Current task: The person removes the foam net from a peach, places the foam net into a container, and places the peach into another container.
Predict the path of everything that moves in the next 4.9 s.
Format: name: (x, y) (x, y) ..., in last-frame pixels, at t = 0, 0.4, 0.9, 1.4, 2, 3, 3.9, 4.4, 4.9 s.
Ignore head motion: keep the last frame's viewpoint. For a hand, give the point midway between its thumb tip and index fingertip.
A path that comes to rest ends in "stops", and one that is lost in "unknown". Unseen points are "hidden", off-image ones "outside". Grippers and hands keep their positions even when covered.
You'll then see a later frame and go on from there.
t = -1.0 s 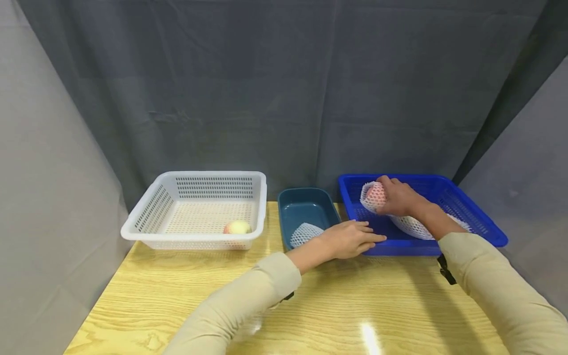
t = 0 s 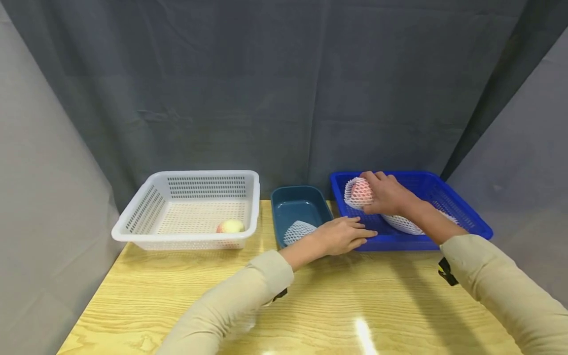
red and yellow peach: (361, 191) (357, 191) (353, 194) (346, 198) (333, 210) (322, 242) (315, 271) (312, 281) (311, 282)
white foam net: (358, 192) (353, 192) (349, 195) (342, 199) (330, 210) (320, 242) (313, 272) (310, 281) (309, 282)
left hand: (377, 237) (373, 238) (359, 231) (336, 222) (318, 221) (306, 240) (304, 257) (305, 261) (304, 262)
right hand: (367, 193) (363, 192) (359, 194) (353, 199) (340, 209) (329, 238) (324, 267) (322, 276) (320, 276)

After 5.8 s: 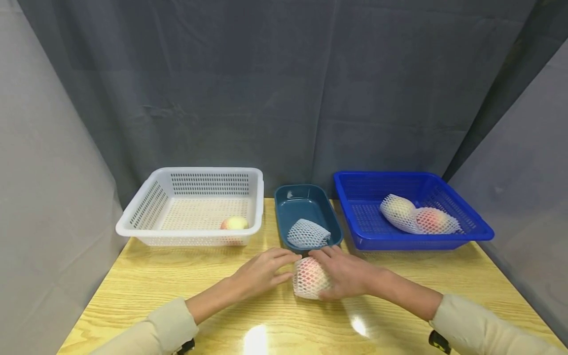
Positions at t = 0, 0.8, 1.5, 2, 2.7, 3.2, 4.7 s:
red and yellow peach: (311, 278) (314, 272) (314, 272) (314, 272) (311, 275) (310, 269) (311, 258)
white foam net: (311, 278) (316, 273) (317, 273) (315, 273) (311, 275) (310, 269) (310, 260)
left hand: (305, 264) (298, 265) (290, 266) (295, 268) (297, 265) (299, 259) (309, 254)
right hand: (322, 271) (332, 268) (338, 268) (327, 269) (318, 272) (320, 267) (322, 254)

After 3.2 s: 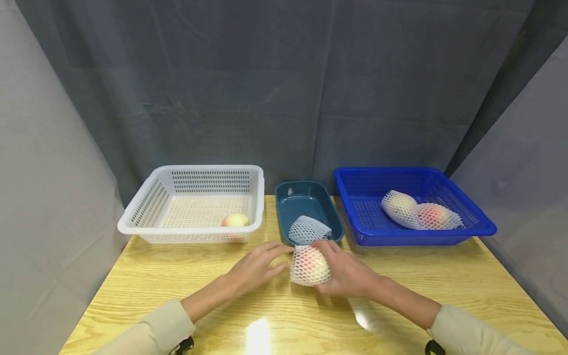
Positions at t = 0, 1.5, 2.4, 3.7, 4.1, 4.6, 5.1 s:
red and yellow peach: (311, 265) (312, 255) (299, 243) (252, 224) (241, 222) (235, 218) (230, 215)
white foam net: (311, 265) (311, 257) (312, 242) (300, 205) (298, 206) (298, 211) (297, 216)
left hand: (299, 256) (310, 251) (308, 243) (263, 224) (253, 222) (245, 218) (240, 214)
right hand: (321, 263) (323, 251) (322, 239) (317, 205) (314, 207) (312, 215) (308, 218)

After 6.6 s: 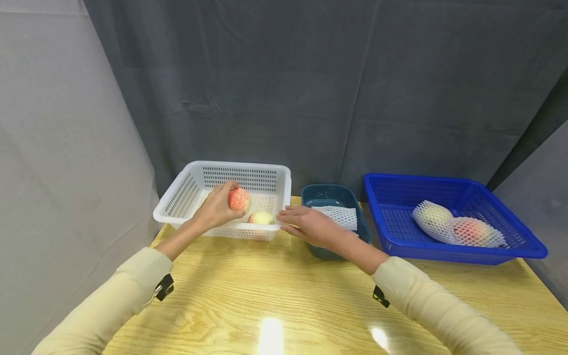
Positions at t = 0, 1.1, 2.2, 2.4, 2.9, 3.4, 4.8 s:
red and yellow peach: (239, 201) (238, 211) (237, 218) stops
left hand: (251, 199) (250, 209) (251, 211) (252, 204) (267, 191) (289, 190) (343, 208)
right hand: (288, 222) (277, 225) (277, 225) (277, 224) (289, 217) (310, 206) (369, 207)

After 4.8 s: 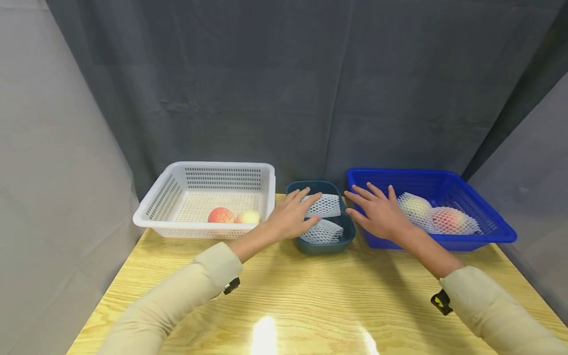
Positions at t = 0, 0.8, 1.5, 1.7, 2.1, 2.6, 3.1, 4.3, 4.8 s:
left hand: (328, 204) (356, 215) (378, 221) (383, 223) (392, 226) (395, 231) unknown
right hand: (352, 202) (373, 204) (388, 208) (392, 209) (396, 210) (407, 209) (425, 208) unknown

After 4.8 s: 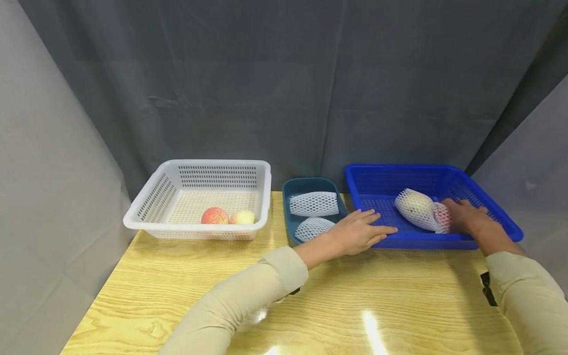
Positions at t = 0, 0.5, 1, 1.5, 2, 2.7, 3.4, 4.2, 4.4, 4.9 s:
red peach wrapped in foam net: hidden hidden (446, 212) (452, 207) (456, 199) (457, 188) (442, 183) (403, 192) (394, 196) (379, 213)

